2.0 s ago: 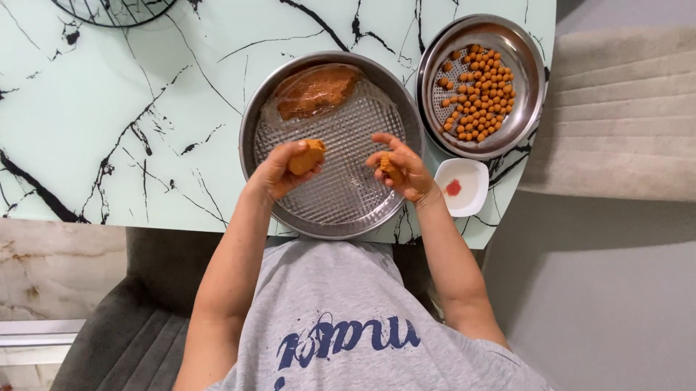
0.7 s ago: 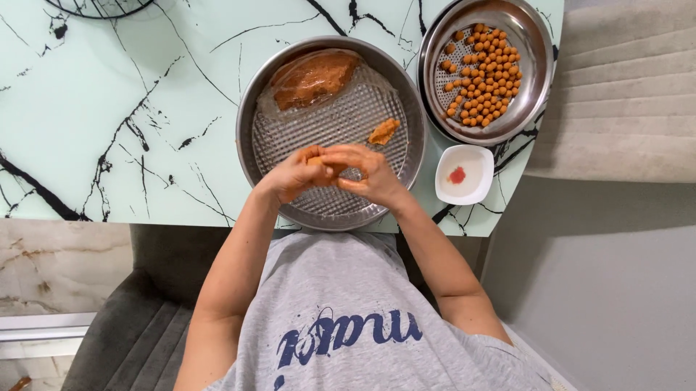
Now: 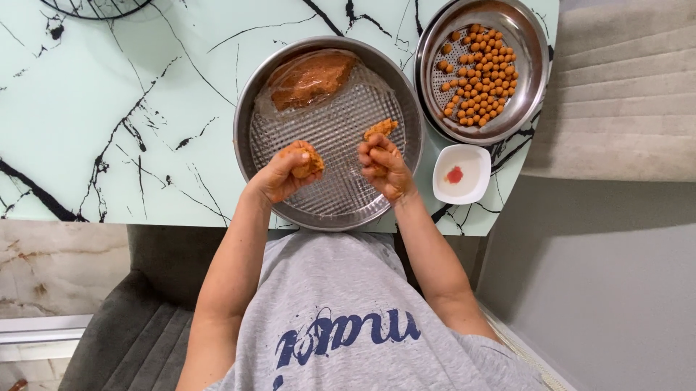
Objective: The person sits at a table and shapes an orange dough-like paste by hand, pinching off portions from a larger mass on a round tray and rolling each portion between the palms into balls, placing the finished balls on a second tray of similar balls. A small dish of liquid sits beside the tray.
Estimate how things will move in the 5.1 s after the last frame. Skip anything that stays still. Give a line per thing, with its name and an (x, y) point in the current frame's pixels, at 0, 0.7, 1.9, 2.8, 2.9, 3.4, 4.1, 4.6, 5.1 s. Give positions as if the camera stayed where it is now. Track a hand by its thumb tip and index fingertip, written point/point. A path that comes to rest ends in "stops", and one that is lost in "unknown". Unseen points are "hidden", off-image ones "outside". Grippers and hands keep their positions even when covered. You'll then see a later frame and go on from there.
teardrop-shaped piece of orange dough: (375, 155) (388, 156) (369, 110) stops
short lumpy piece of orange dough: hidden hidden hidden (382, 169) (380, 167) (387, 174) (366, 154) stops
small squeezed piece of orange dough: hidden hidden hidden hidden hidden hidden hidden (358, 161) (403, 167)
kneaded lump of orange dough: (306, 162) (299, 159) (327, 162) (306, 156) (303, 152) (303, 153) (329, 159) (317, 162) (288, 162)
left hand: (307, 154)/(312, 151) (302, 148)/(304, 145) (338, 168)/(335, 157) (314, 157)/(323, 150) (313, 155)/(319, 149) (315, 152)/(316, 149) (329, 158)/(332, 144) (328, 166)/(325, 167) (298, 139)/(307, 145)
right hand: (379, 152)/(378, 147) (397, 129)/(381, 123) (329, 182)/(327, 156) (391, 142)/(383, 164) (388, 137)/(383, 163) (382, 132)/(377, 148) (325, 180)/(325, 143) (344, 174)/(351, 161) (410, 129)/(401, 149)

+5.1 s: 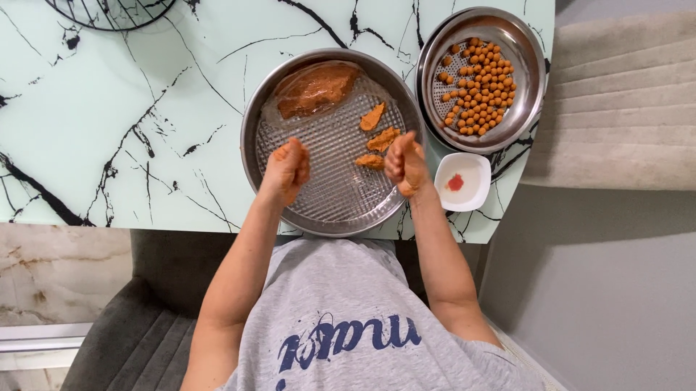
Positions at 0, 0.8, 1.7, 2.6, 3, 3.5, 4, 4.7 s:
small squeezed piece of orange dough: (405, 172) (399, 163) (378, 166) hidden hidden (366, 156) (375, 164) (367, 181)
kneaded lump of orange dough: (291, 165) (300, 156) (289, 160) (268, 135) (277, 136) (289, 151) (293, 159) (310, 161)
left hand: (302, 142)/(310, 149) (311, 139)/(317, 142) (276, 123)/(289, 158) (279, 137)/(269, 124) (288, 138)/(280, 125) (302, 143)/(301, 138) (271, 122)/(285, 158) (305, 129)/(306, 162)
right hand: (411, 134)/(402, 153) (394, 129)/(388, 144) (378, 127)/(374, 158) (299, 157)/(292, 153) (355, 173)/(353, 161) (363, 147)/(352, 129) (374, 129)/(372, 157) (352, 154)/(360, 173)

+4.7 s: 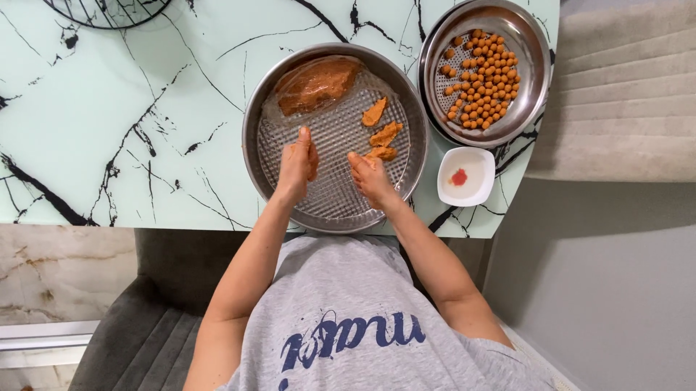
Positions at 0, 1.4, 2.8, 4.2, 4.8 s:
small squeezed piece of orange dough: (368, 179) (313, 124) stops
kneaded lump of orange dough: (309, 161) (350, 160) (345, 158) (331, 153) (322, 152)
left hand: (302, 129)/(305, 162) (347, 145)/(342, 141) (426, 162)/(447, 171) (328, 153)/(328, 140) (328, 146)/(330, 138)
right hand: (351, 153)/(360, 172) (421, 164)/(432, 151) (462, 158)/(462, 145) (339, 147)/(354, 139) (381, 126)/(363, 150)

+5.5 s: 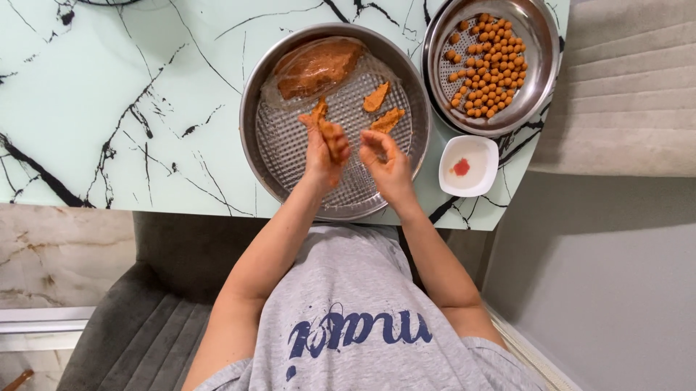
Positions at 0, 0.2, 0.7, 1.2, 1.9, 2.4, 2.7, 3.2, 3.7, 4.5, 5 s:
kneaded lump of orange dough: (329, 136) (340, 142) (342, 150) (348, 172) (384, 166) (405, 162) (362, 152) (348, 162) (362, 153) (346, 163) (355, 149)
small stubby piece of orange dough: hidden hidden hidden hidden (322, 162) (293, 145) (294, 156) (295, 174) stops
left hand: (299, 114)/(331, 139) (315, 126)/(338, 126) (319, 122)/(345, 138) (354, 175)/(349, 152) (335, 163)/(343, 164) (287, 116)/(300, 155) (332, 146)/(320, 136) (327, 125)/(357, 117) (342, 127)/(374, 128) (342, 129)/(374, 133) (348, 137)/(368, 158)
right hand: (364, 145)/(363, 131) (343, 161)/(352, 135) (340, 165)/(358, 143) (351, 187)/(349, 164) (369, 158)/(371, 166) (411, 126)/(407, 160) (392, 131)/(356, 136) (377, 117)/(397, 88) (344, 125)/(384, 92) (349, 140)/(374, 104) (391, 122)/(374, 110)

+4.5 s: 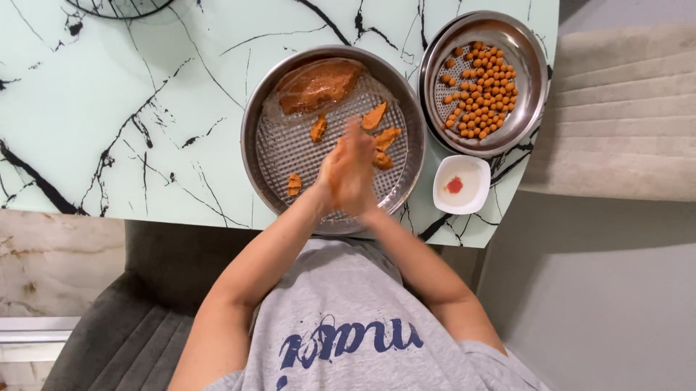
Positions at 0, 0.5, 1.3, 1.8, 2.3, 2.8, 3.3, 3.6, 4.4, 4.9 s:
kneaded lump of orange dough: (343, 172) (351, 158) (317, 158) (325, 165) (318, 155) (328, 167) (282, 141) (324, 145) hidden hidden
left hand: (340, 139)/(370, 144) (345, 147)/(364, 168) (324, 160)/(325, 143) (337, 167)/(328, 153) (320, 159)/(322, 147) (329, 165)/(324, 158) (291, 124)/(304, 152) (314, 141)/(330, 151) (290, 133)/(313, 126) (311, 138)/(334, 138)
right hand: (347, 149)/(372, 116) (387, 134)/(371, 122) (384, 155)/(383, 171) (342, 172)/(337, 158) (370, 158)/(368, 159) (333, 171)/(331, 159) (397, 130)/(385, 158) (336, 161)/(338, 156) (354, 163)/(347, 157) (372, 133)/(366, 161)

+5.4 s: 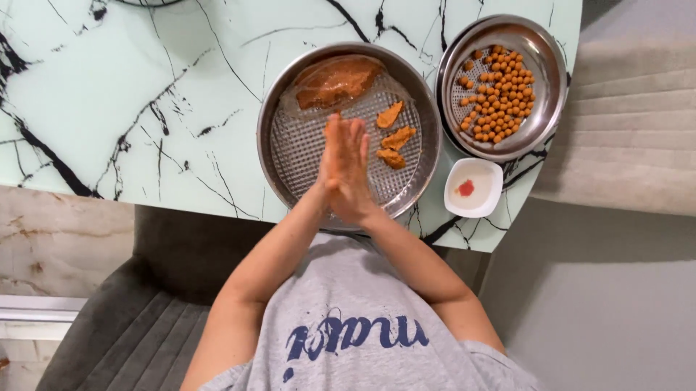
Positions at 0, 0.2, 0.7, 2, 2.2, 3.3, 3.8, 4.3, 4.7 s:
small stubby piece of orange dough: (343, 163) (343, 169) (344, 169) (366, 178) (364, 176) (355, 177) (311, 145) (331, 166) (327, 170)
left hand: (320, 136)/(351, 114) (336, 139)/(375, 132) (344, 137)/(375, 137) (336, 140)/(368, 155) (346, 143)/(371, 168) (360, 178)/(361, 186) (322, 153)/(325, 146) (337, 167)/(334, 155) (329, 169)/(324, 165)
right hand: (341, 139)/(363, 99) (352, 130)/(377, 90) (342, 138)/(373, 99) (374, 201)/(375, 179) (397, 162)/(404, 134) (359, 188)/(355, 166) (389, 151)/(376, 156) (343, 175)/(347, 155) (377, 164)/(378, 161)

